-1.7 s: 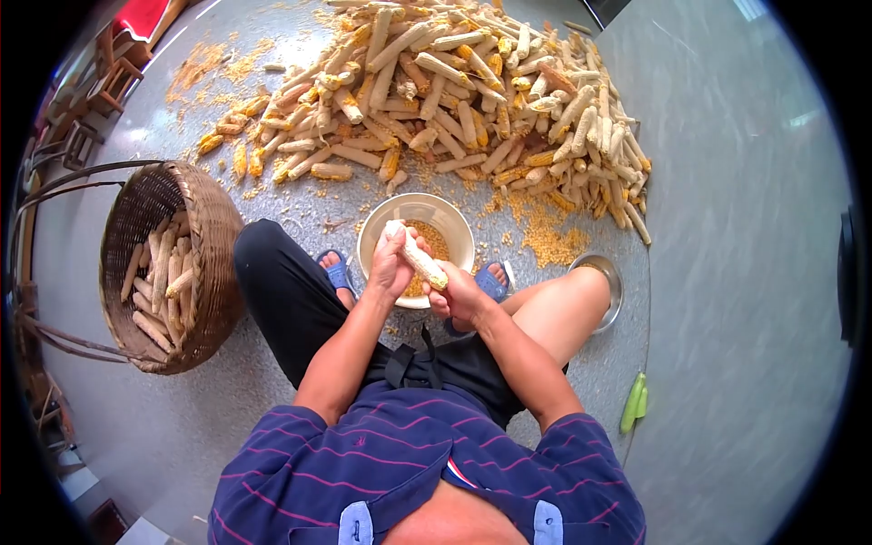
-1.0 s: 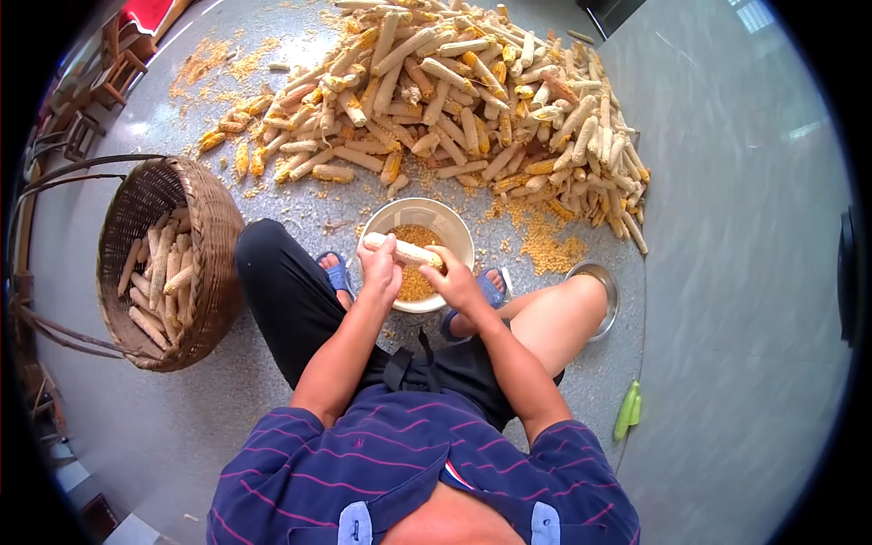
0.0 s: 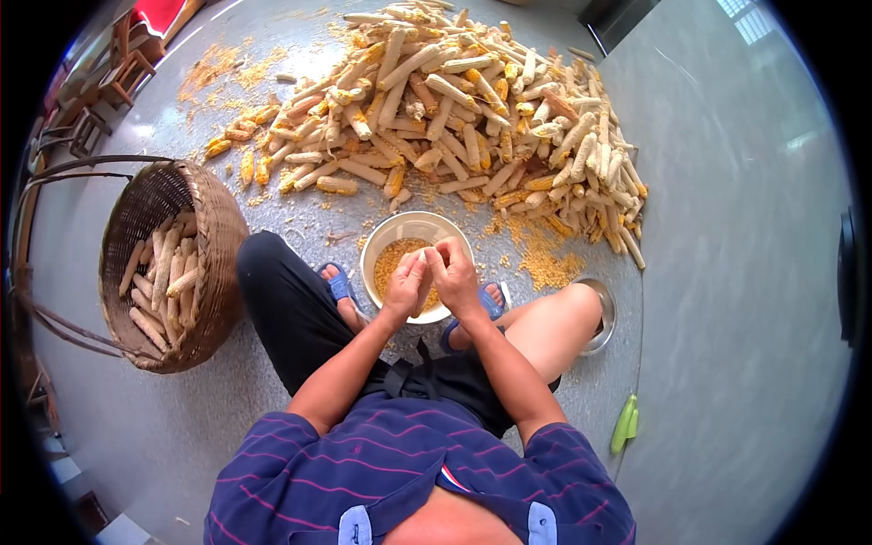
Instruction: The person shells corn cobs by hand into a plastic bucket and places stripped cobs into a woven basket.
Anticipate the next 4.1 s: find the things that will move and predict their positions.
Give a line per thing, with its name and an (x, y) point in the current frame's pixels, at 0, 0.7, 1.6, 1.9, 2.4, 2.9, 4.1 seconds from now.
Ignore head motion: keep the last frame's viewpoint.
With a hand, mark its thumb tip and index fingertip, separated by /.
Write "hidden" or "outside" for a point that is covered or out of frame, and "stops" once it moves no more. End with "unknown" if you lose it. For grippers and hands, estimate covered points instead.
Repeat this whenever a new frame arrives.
pale corn cob with yellow tip: (424, 272) (254, 253) (185, 285) stops
partly shelled white corn cob: (357, 120) (357, 120) (357, 120) (355, 116) (384, 194) (427, 254) (432, 266)
left hand: (421, 261)/(430, 250) (203, 240)/(226, 226) (294, 145)/(306, 139) (302, 141)/(311, 136) (352, 168)/(358, 165) (413, 241)/(433, 241) (422, 262)/(429, 264)
right hand: (432, 251)/(438, 253) (423, 284)/(421, 279) (370, 137)/(368, 146) (365, 125)/(362, 132) (415, 231)/(424, 213) (440, 260)/(421, 265) (440, 270)/(425, 282)

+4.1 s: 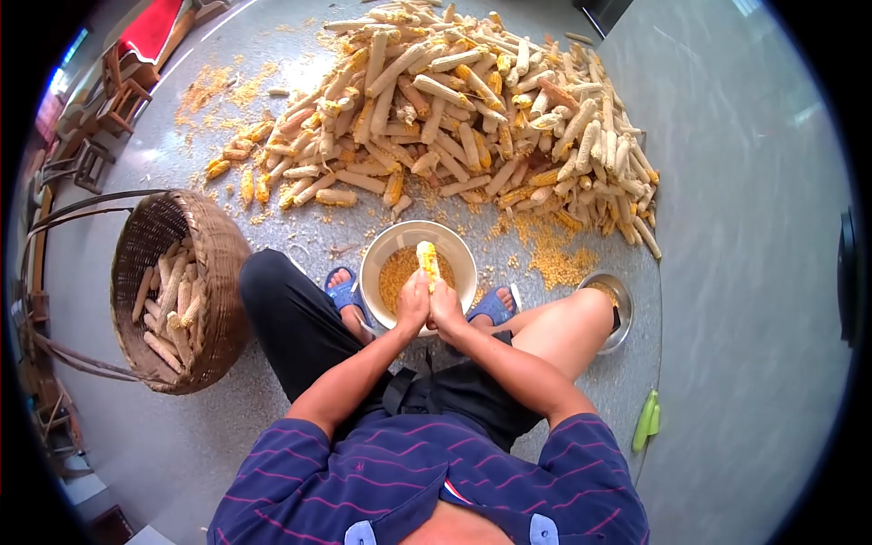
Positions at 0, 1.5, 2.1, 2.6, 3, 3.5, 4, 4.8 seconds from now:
partly shelled white corn cob: (431, 277) (420, 279) (417, 282) (424, 283) (425, 277) (426, 278) (405, 263) (155, 297)
left hand: (421, 274)/(429, 274) (412, 265)/(413, 278) (396, 253)/(400, 264) (396, 262)/(411, 272) (397, 254)/(411, 267) (403, 247)/(431, 254) (385, 239)/(395, 244) (136, 298)/(147, 284)
right hand: (440, 281)/(425, 294) (427, 287)/(426, 297) (420, 301)/(435, 297) (429, 300)/(440, 295) (436, 301)/(447, 283) (441, 273)/(420, 283) (441, 274)/(433, 273) (418, 310)/(426, 304)

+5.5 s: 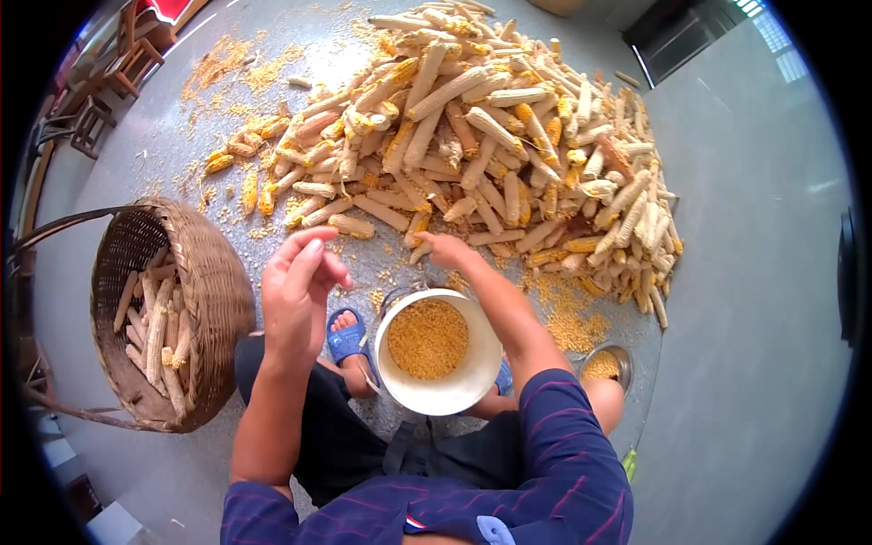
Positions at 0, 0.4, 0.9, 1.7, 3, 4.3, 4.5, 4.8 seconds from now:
long corn cob with yellow kernel rows: (418, 223) (436, 221) (453, 300) (424, 346) (425, 354) (433, 357) (437, 362) (437, 369)
left hand: (318, 243)/(333, 233) (318, 237)/(335, 232) (435, 297)/(446, 296) (407, 338)/(428, 340) (413, 341)/(431, 347) (423, 349)/(446, 365) (431, 355)/(451, 377) (432, 360)/(452, 384)
right hand: (434, 256)/(417, 238) (428, 248)/(431, 237) (506, 356)/(483, 332) (439, 365)/(432, 365) (434, 363)/(431, 360) (453, 345)/(463, 329) (444, 349)/(449, 333) (462, 342)/(451, 347)

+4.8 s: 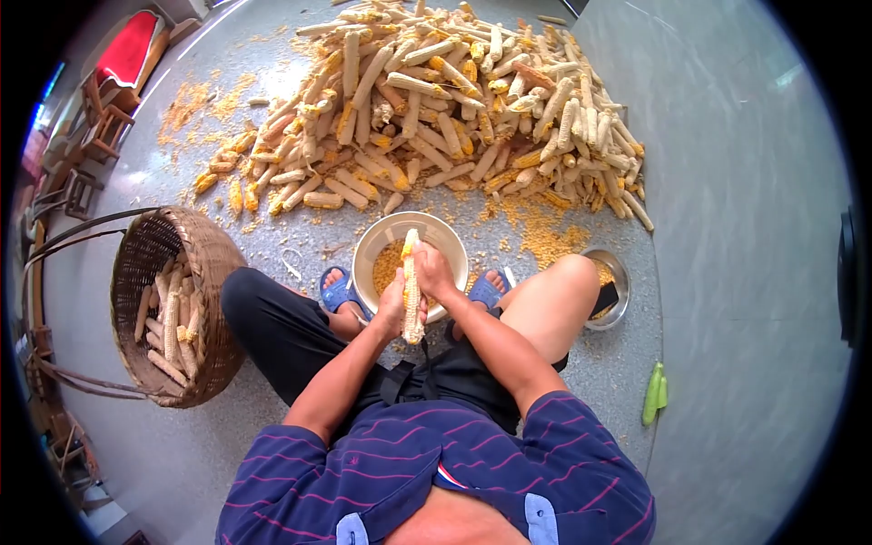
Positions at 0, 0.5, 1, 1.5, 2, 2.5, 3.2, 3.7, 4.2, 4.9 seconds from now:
long corn cob with yellow kernel rows: (411, 285) (413, 286) (408, 287) (413, 289) (415, 286) (413, 282) (413, 283) (419, 276) (402, 268) (404, 270)
left hand: (398, 269)/(422, 288) (399, 269)/(419, 285) (396, 272)/(418, 287) (404, 273)/(419, 287) (411, 277)/(413, 281) (409, 273)/(407, 283) (413, 275)/(408, 278) (405, 267)/(431, 277) (388, 265)/(408, 265) (396, 267)/(408, 266)
right hand: (417, 243)/(413, 255) (422, 244)/(409, 254) (413, 254)/(408, 251) (419, 247)/(413, 251) (420, 248)/(415, 250) (415, 251)/(413, 250) (416, 251)/(411, 249) (429, 241)/(416, 241) (403, 270)/(403, 257) (410, 264)/(406, 262)

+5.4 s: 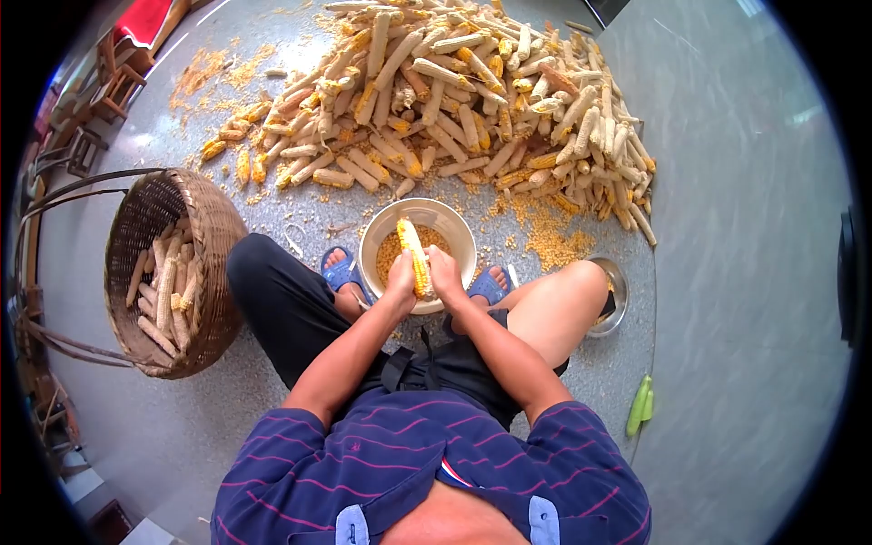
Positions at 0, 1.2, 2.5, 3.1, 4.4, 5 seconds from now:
long corn cob with yellow kernel rows: (414, 258) (414, 260) (411, 260) (419, 252) (427, 284) (426, 282)
left hand: (407, 250)/(423, 251) (399, 247)/(422, 253) (396, 243)/(418, 248) (419, 257)/(416, 252) (426, 274)/(433, 306) (436, 289)/(428, 297)
right hand: (430, 249)/(421, 255) (442, 253)/(432, 253) (429, 262)/(426, 269) (427, 238)/(417, 236) (431, 235)/(433, 244) (418, 253)/(423, 255)

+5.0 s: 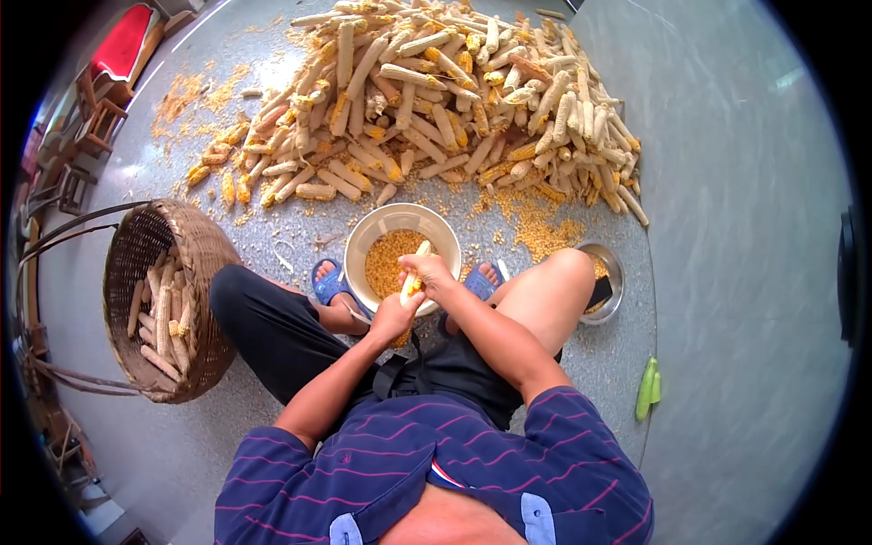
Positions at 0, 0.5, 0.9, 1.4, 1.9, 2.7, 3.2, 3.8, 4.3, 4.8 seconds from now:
long corn cob with yellow kernel rows: (411, 286) (402, 280) (408, 284) (410, 284) (410, 280) (415, 274) (421, 264) (422, 272) stops
left hand: (422, 292)/(415, 301) (398, 271)/(413, 299) (413, 280)/(415, 303) (405, 273)/(417, 302) (395, 268)/(415, 297) (397, 265)/(423, 286) (416, 276)/(418, 281) (401, 273)/(421, 283) (402, 275)/(420, 288) (414, 277)/(420, 297)
right hand: (401, 258)/(406, 260) (416, 232)/(405, 235) (404, 253)/(406, 251) (406, 255)/(404, 257) (412, 249)/(407, 259) (422, 240)/(408, 255) (419, 234)/(419, 239) (419, 238)/(421, 244) stops

